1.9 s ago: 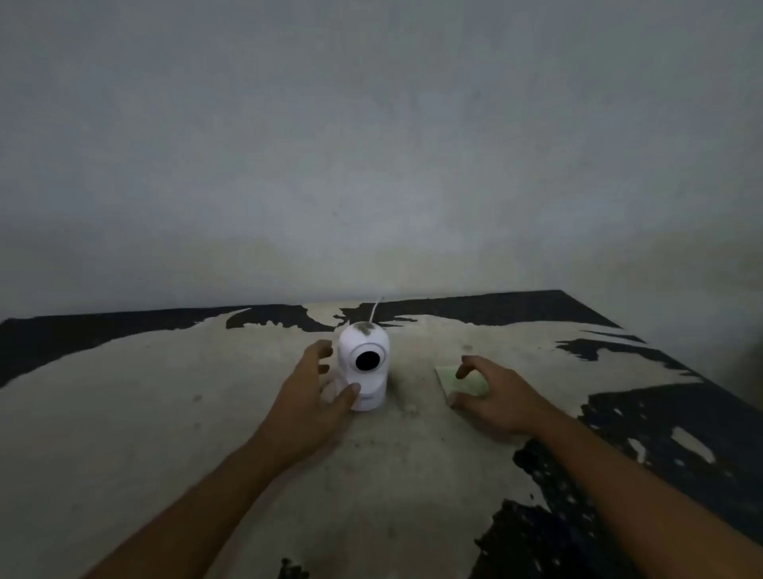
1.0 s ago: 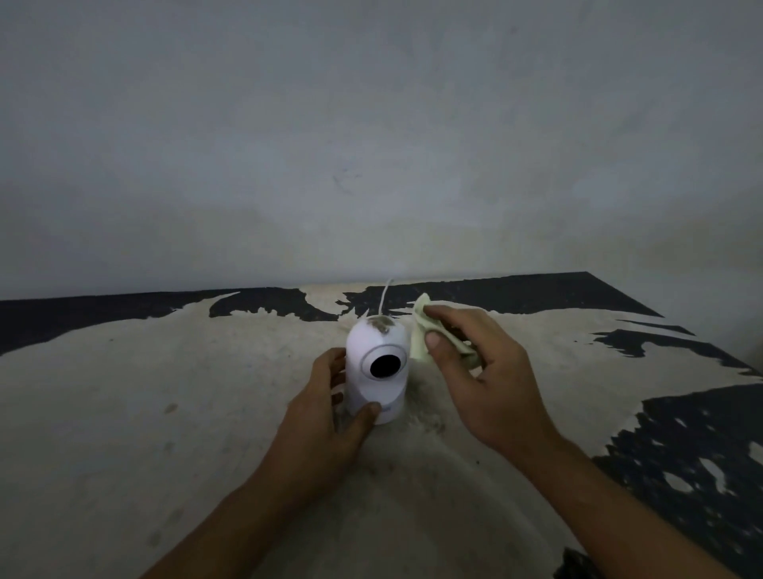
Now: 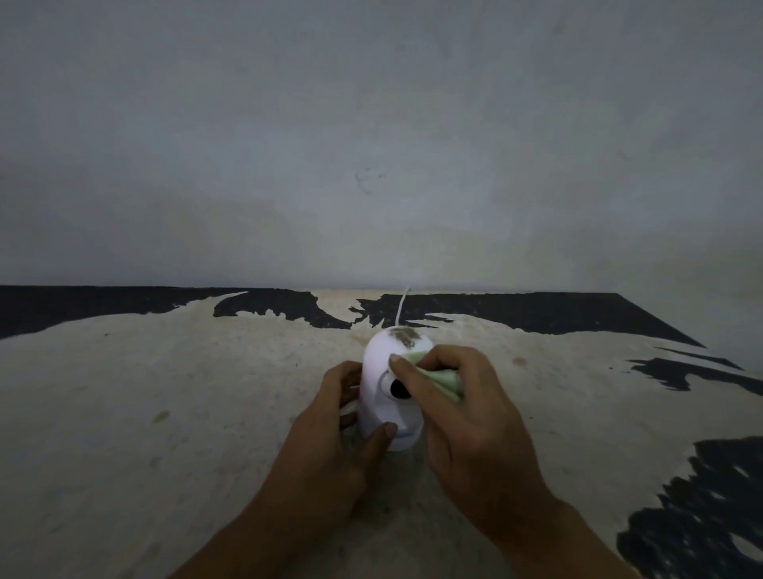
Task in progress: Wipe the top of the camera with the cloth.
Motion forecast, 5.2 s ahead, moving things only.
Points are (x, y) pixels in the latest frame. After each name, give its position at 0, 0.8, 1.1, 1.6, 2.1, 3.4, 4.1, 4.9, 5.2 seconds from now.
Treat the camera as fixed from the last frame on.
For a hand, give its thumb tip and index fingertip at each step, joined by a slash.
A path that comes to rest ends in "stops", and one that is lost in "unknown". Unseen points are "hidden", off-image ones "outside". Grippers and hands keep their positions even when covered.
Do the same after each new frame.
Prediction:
light green cloth: (434, 374) (448, 366) (444, 364) (457, 361) (468, 355) (434, 341) (430, 335) (428, 341) (431, 334)
right hand: (429, 383)/(413, 347) (444, 379)/(434, 347) (436, 383)/(427, 345) (454, 379)/(436, 341) (463, 370)/(445, 334) (455, 350)/(434, 323) (454, 345)/(439, 328) (437, 351)/(421, 319) (445, 350)/(431, 319)

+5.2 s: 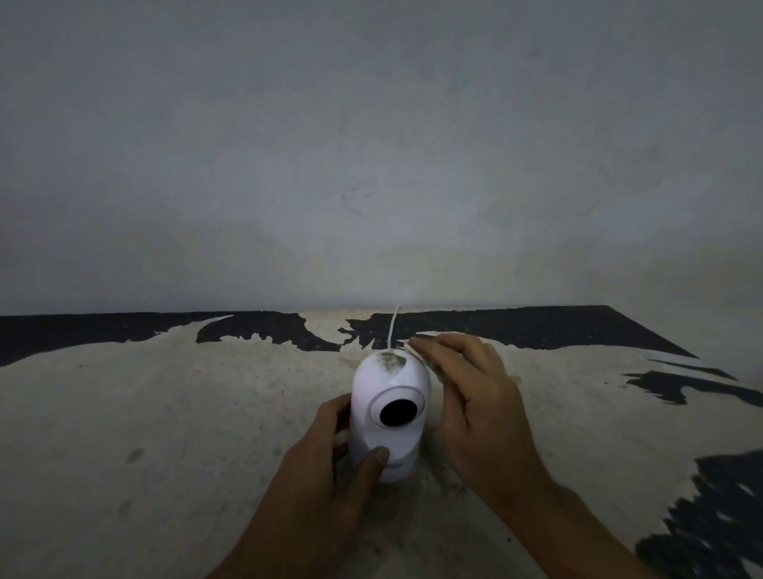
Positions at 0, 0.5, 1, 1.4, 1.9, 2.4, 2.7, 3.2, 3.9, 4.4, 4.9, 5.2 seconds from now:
light green cloth: (420, 357) (416, 356) (435, 367) (416, 393) (417, 393) (419, 391) (432, 368) (422, 363) (427, 354) (418, 353) (433, 363) (419, 357)
right hand: (435, 373)/(419, 340) (433, 375)/(418, 341) (450, 377)/(436, 341) (398, 411)/(387, 378) (397, 416)/(387, 375) (409, 404)/(398, 370) (452, 378)/(434, 345) (439, 381)/(420, 343) (446, 366)/(425, 335) (437, 367)/(418, 337) (420, 375)/(404, 348) (435, 375)/(422, 344)

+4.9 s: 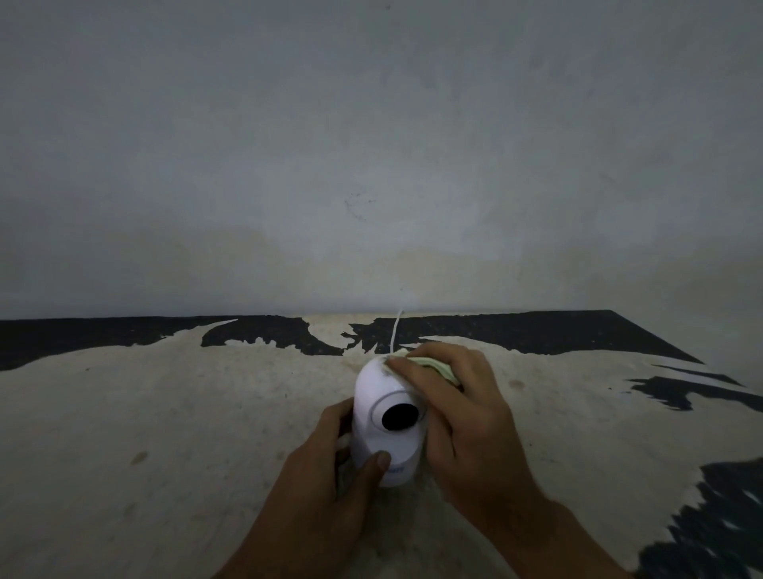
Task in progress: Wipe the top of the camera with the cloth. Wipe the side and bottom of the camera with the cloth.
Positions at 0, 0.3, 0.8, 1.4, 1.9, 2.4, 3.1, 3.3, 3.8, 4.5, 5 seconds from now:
light green cloth: (434, 368) (420, 363) (420, 364) (444, 427) (444, 425) (437, 459) (420, 480) (443, 458) (436, 395) (421, 365) (415, 359)
left hand: (392, 442)/(364, 389) (392, 442)/(364, 389) (391, 441)/(363, 385) (394, 452)/(369, 388) (395, 458)/(372, 387) (393, 449)/(369, 390) (394, 454)/(370, 391) (394, 453)/(368, 389) (394, 449)/(367, 389) (396, 447)/(366, 388) (395, 442)/(363, 384)
right hand: (422, 380)/(405, 353) (436, 380)/(424, 349) (433, 379)/(416, 350) (444, 385)/(438, 388) (415, 420)/(415, 405) (419, 463)/(421, 460) (411, 470)/(412, 469) (440, 432)/(437, 429) (441, 391)/(428, 357) (426, 398)/(425, 348) (436, 394)/(429, 355)

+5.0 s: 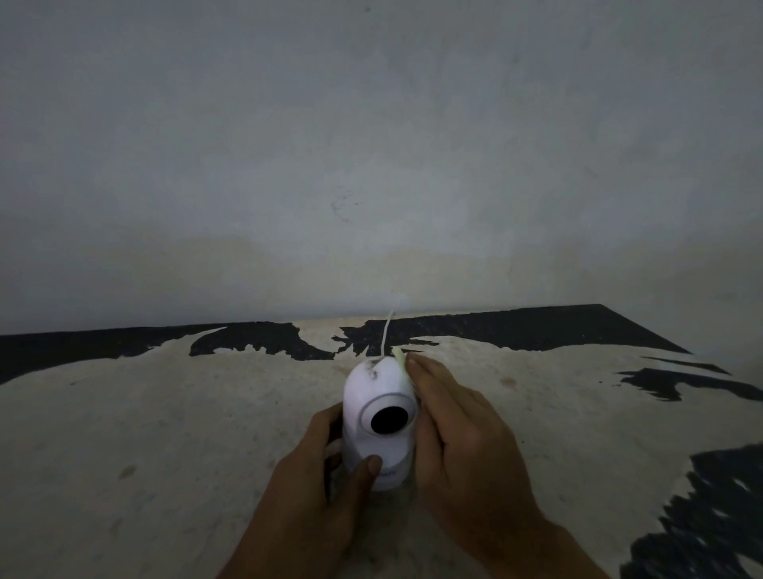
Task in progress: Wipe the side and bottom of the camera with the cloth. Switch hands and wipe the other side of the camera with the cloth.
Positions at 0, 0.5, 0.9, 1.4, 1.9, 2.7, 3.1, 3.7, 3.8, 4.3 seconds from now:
light green cloth: (402, 361) (393, 370) (389, 358) hidden hidden (438, 458) (434, 494) (411, 493) (393, 478) (370, 450)
left hand: (385, 445)/(352, 387) (383, 444)/(353, 392) (382, 446)/(353, 388) (382, 445)/(353, 387) (388, 451)/(357, 388) (383, 454)/(356, 390) (383, 464)/(360, 397) (359, 438)/(332, 400) (363, 451)/(337, 421) (380, 468)/(351, 417)
right hand: (423, 396)/(417, 356) (408, 415)/(401, 363) (392, 405)/(397, 365) (426, 398)/(425, 383) (424, 417)/(412, 377) (409, 462)/(401, 448) (395, 474)/(390, 466) (401, 457)/(413, 448) (398, 445)/(403, 429) (392, 448)/(370, 436)

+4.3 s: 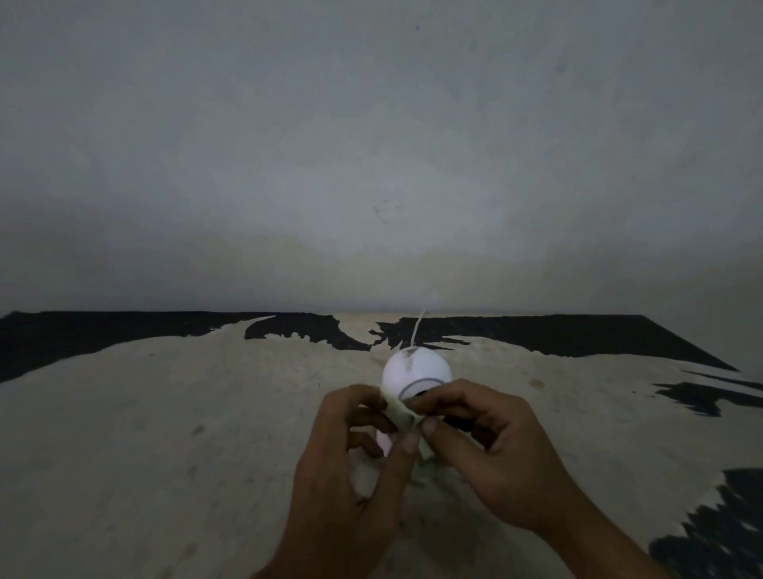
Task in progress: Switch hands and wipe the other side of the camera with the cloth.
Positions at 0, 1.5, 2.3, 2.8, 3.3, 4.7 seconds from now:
light green cloth: (407, 424) (403, 384) (380, 389) (414, 385) (380, 393) (420, 361)
left hand: (414, 437)/(392, 393) (400, 414)/(397, 355) (381, 392)/(385, 344) (409, 406)/(419, 365) (382, 351)/(394, 338) (420, 354)/(428, 332)
right hand: (425, 426)/(406, 412) (415, 434)/(435, 361) (412, 433)/(437, 360) (410, 432)/(435, 365) stops

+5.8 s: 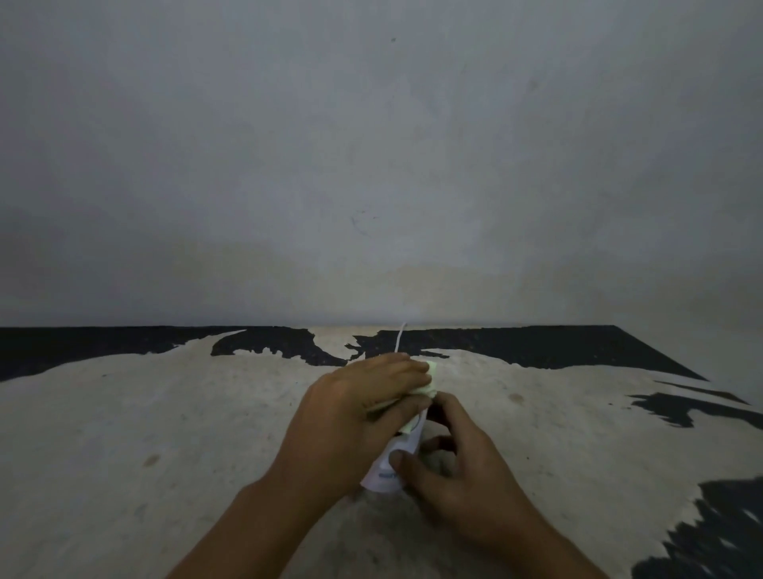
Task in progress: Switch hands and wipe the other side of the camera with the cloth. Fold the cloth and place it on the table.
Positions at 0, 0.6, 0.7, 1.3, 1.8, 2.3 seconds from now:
light green cloth: (416, 392) (391, 382) (392, 377) (367, 378) (339, 468) (495, 512)
left hand: (421, 401)/(429, 368) (398, 374)/(403, 344) (394, 373)/(402, 345) (360, 373)/(378, 352) (335, 429)/(320, 419) (493, 460)/(453, 475)
right hand: (387, 449)/(402, 391) (391, 453)/(405, 391) (392, 453)/(406, 391) (388, 452)/(407, 386) (388, 457)/(405, 389) (513, 439)/(495, 413)

